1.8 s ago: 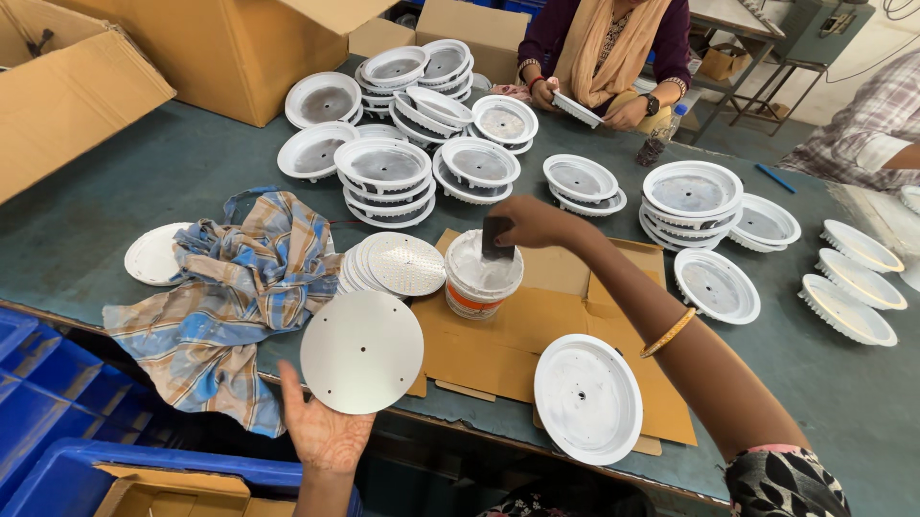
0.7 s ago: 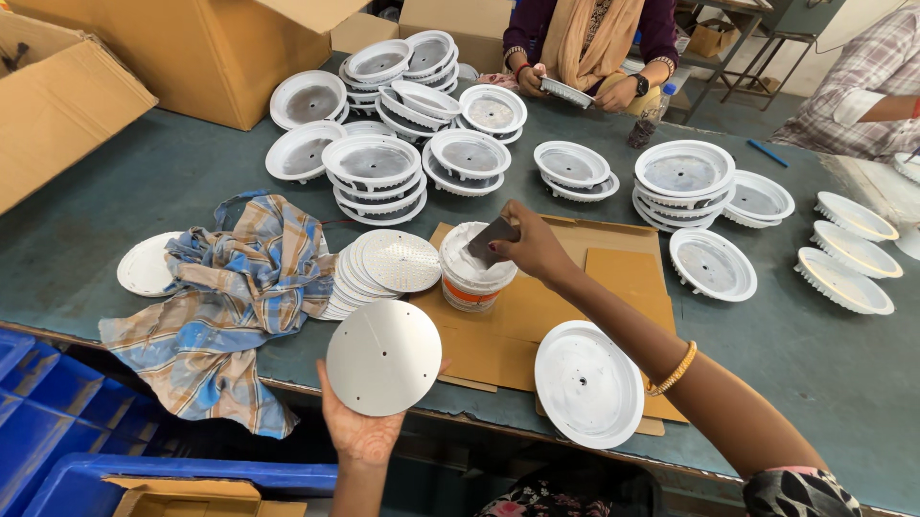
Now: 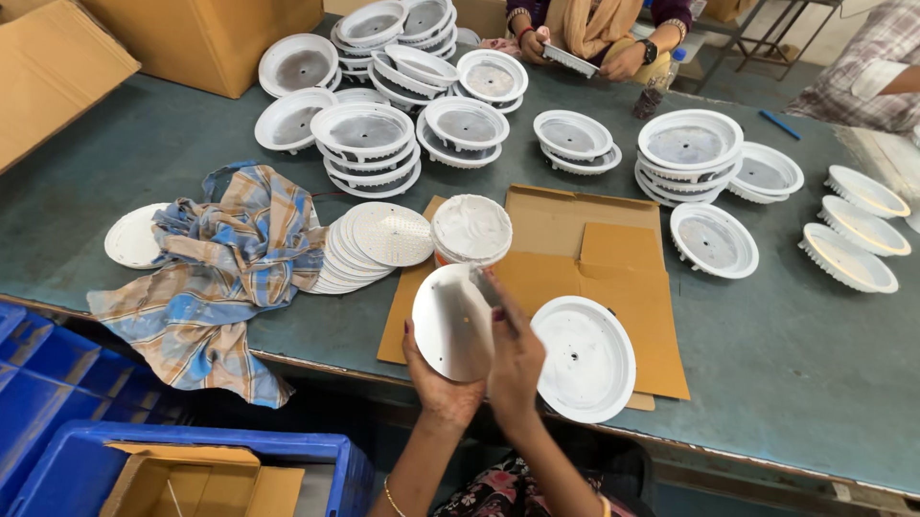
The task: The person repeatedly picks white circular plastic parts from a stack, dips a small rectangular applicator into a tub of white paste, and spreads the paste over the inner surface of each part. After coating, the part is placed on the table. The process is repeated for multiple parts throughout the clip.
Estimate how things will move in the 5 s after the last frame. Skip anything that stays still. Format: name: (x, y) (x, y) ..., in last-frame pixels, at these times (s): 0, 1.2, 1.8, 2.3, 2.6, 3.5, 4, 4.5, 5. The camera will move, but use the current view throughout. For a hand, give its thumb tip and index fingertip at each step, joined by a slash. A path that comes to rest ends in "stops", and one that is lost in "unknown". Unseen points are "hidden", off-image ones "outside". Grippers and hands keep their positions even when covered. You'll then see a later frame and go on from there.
small rectangular metal scraper: (489, 292) (568, 361) (589, 361) (577, 401) (566, 434) (583, 387) (585, 411) (573, 385) (566, 384)
round metal LED disc: (454, 322) (523, 379) (547, 386) (546, 381) (543, 374) (547, 365) (560, 359) (541, 347) (537, 352)
left hand: (404, 323)/(450, 297) (500, 359)/(532, 338) (530, 369)/(549, 343) (530, 352)/(552, 344) (513, 332)/(565, 348) (516, 332)/(560, 336) (565, 357)/(557, 309) (520, 340)/(535, 307) (500, 328)/(550, 328)
right hand: (493, 317)/(493, 282) (560, 364)/(556, 343) (578, 360)/(581, 346) (565, 395)/(568, 371) (561, 424)/(552, 398) (585, 392)/(578, 367) (572, 414)/(571, 401) (564, 386)/(561, 368) (564, 387)/(553, 357)

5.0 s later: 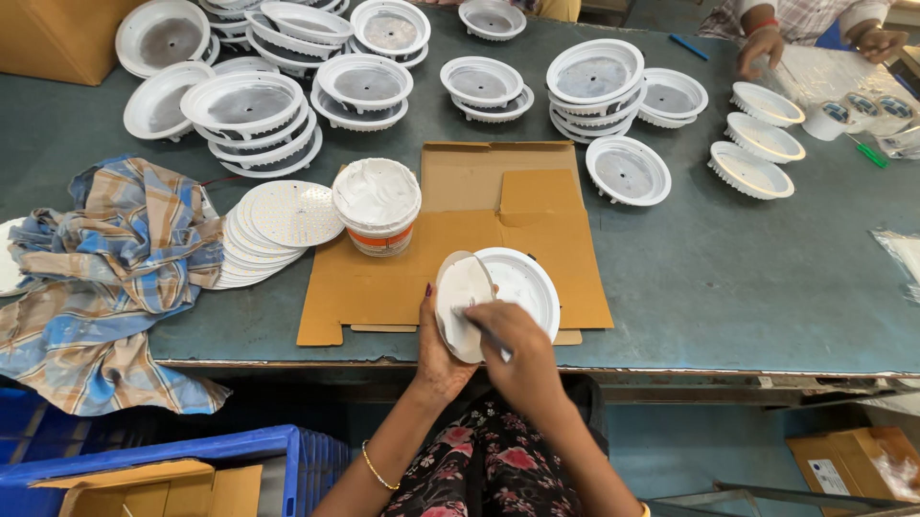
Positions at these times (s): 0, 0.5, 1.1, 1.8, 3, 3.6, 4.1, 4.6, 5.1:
small rectangular metal scraper: (486, 332) (495, 315) (509, 284) (665, 297) (776, 316) (766, 311) (755, 309) stops
round metal LED disc: (464, 306) (465, 307) (473, 302) (512, 300) (606, 285) (703, 231) (726, 208) (748, 169) (748, 169)
white round plastic housing: (506, 302) (506, 302) (506, 302) (504, 308) (615, 283) (707, 228) (731, 207) (749, 169) (749, 169)
white round plastic housing: (627, 169) (627, 169) (627, 169) (627, 169) (627, 169) (627, 169) (627, 169) (627, 169) (630, 188)
left hand: (423, 289)/(476, 280) (422, 285)/(472, 273) (440, 294)/(466, 267) (536, 337)/(528, 281) (563, 268)/(556, 296) (692, 229)/(674, 225) (729, 205)/(713, 205) (747, 208)/(735, 147) (642, 212)/(650, 204)
right hand: (485, 335)/(469, 308) (501, 324)/(492, 303) (503, 294)/(499, 276) (658, 297)/(662, 284) (769, 315)/(774, 306) (762, 311)/(764, 305) (755, 312)/(757, 304) (753, 312)/(754, 303) (760, 305)/(760, 298)

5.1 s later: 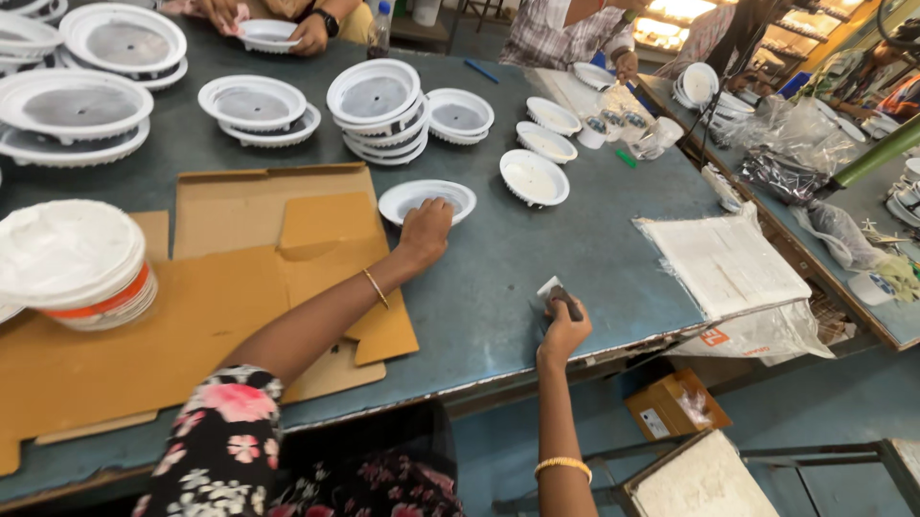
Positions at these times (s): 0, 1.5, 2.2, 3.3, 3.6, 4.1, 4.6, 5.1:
small rectangular metal scraper: (558, 299) (153, 254) (141, 251) (125, 211) (210, 254) (263, 345) (298, 372) (343, 331)
white round plastic housing: (427, 203) (266, 342) (265, 341) (262, 346) (267, 358) (260, 363) (275, 368) (273, 381)
left hand: (443, 225)/(450, 216) (213, 354)/(197, 356) (211, 351)/(196, 358) (207, 356)/(186, 333) (209, 341)/(190, 361) (195, 345)/(185, 365) (227, 338)/(239, 360) (256, 355)/(269, 363)
right hand: (558, 297)/(557, 291) (158, 248)/(156, 248) (150, 235)/(140, 247) (123, 225)/(127, 197) (223, 257)/(208, 241) (287, 377)/(267, 339) (311, 404)/(311, 375) (330, 335)/(329, 330)

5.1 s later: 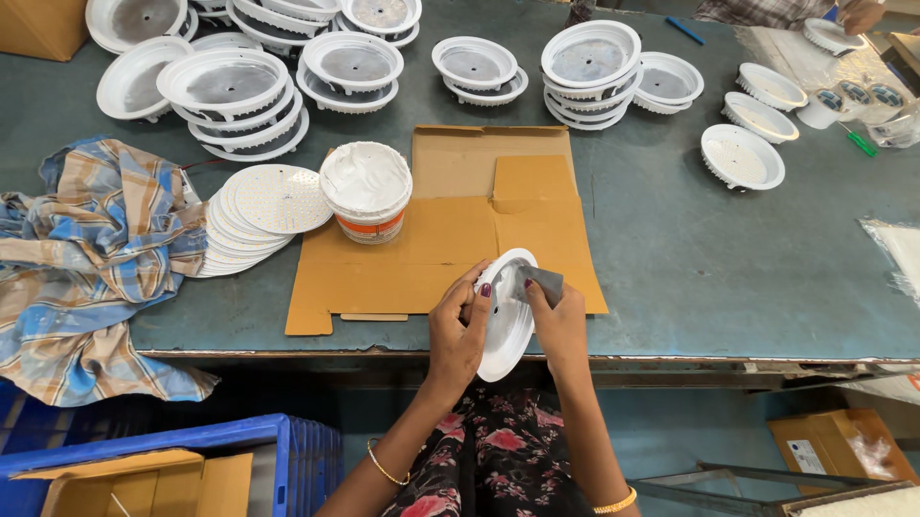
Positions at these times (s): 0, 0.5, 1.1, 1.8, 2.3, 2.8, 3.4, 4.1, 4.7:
small rectangular metal scraper: (539, 284) (510, 323) (528, 328) (515, 359) (526, 357) (521, 320) (531, 291) (509, 296) (524, 314)
left hand: (488, 290)/(491, 299) (487, 283)/(473, 308) (480, 268)/(465, 294) (497, 296)/(483, 322) (494, 292)/(493, 266) (490, 296)/(493, 272) (487, 305)/(487, 277) (467, 288)/(477, 270) (472, 283)/(485, 270)
right hand: (530, 285)/(525, 281) (502, 323)/(492, 296) (543, 335)/(526, 316) (515, 368)/(511, 353) (527, 362)/(518, 343) (520, 332)/(523, 312) (522, 293)/(526, 297) (501, 306)/(500, 285) (524, 323)/(511, 298)

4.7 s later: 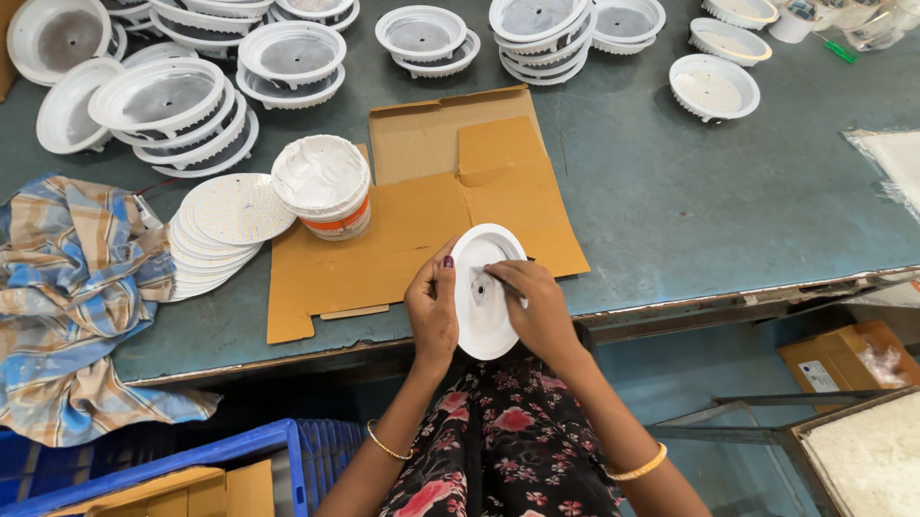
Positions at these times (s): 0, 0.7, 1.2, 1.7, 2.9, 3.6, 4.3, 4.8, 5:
small rectangular metal scraper: (506, 284) (513, 307) (509, 330) (512, 271) (365, 159) (336, 159) (338, 150) (345, 194) (359, 227)
white round plastic housing: (487, 292) (489, 290) (495, 293) (465, 279) (451, 266) stops
round metal LED disc: (243, 208) (243, 208) (243, 208) (243, 208) (243, 200) (209, 285) (216, 262) (287, 255) (326, 255)
left hand: (447, 261)/(460, 246) (449, 261)/(458, 241) (453, 268)/(464, 251) (401, 255)/(419, 258) (283, 215)/(208, 152) (140, 323)/(214, 239) (156, 284)/(222, 224) (231, 274)/(285, 222) (285, 272)/(335, 225)
right hand: (507, 293)/(490, 270) (513, 313)/(501, 293) (510, 336)/(506, 319) (516, 269)/(501, 256) (381, 164)/(371, 151) (344, 168)/(318, 138) (330, 157)/(331, 131) (360, 199)/(336, 181) (368, 244)/(354, 203)

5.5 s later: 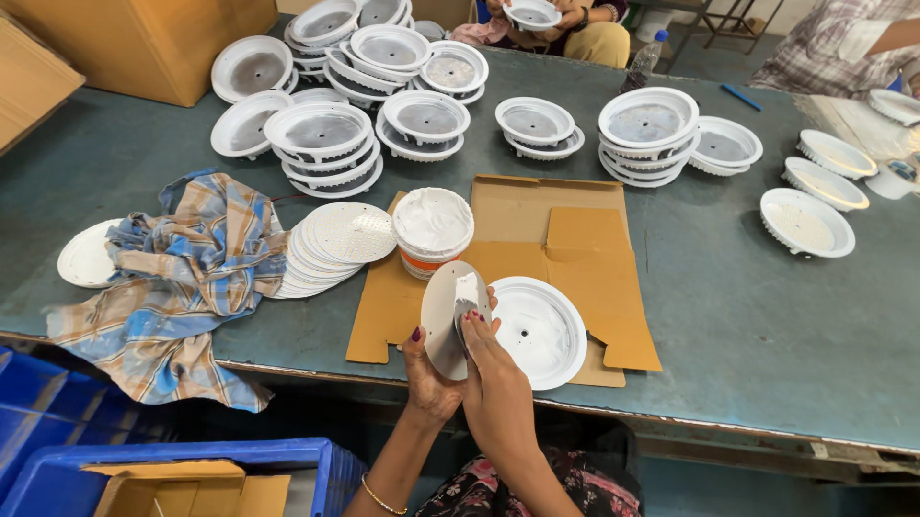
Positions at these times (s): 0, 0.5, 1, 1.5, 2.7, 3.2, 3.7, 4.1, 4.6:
small rectangular metal scraper: (466, 316) (532, 319) (546, 336) (510, 398) (537, 393) (527, 357) (547, 350) (511, 395) (507, 382)
round metal LED disc: (453, 319) (476, 338) (498, 343) (503, 339) (510, 344) (492, 345) (499, 348) (497, 347) (504, 348)
left hand: (418, 329)/(466, 292) (453, 367)/(483, 303) (492, 369)/(509, 306) (466, 317)/(517, 324) (511, 364)/(509, 297) (470, 353)/(499, 316) (468, 352)/(502, 328) (469, 344)/(504, 329) (465, 326)/(519, 334)
right hand: (473, 356)/(466, 317) (535, 321)/(524, 323) (531, 340)/(533, 323) (509, 391)/(503, 366) (519, 391)/(520, 390) (519, 356)/(518, 343) (534, 351)/(532, 336) (505, 393)/(502, 370) (503, 384)/(495, 355)

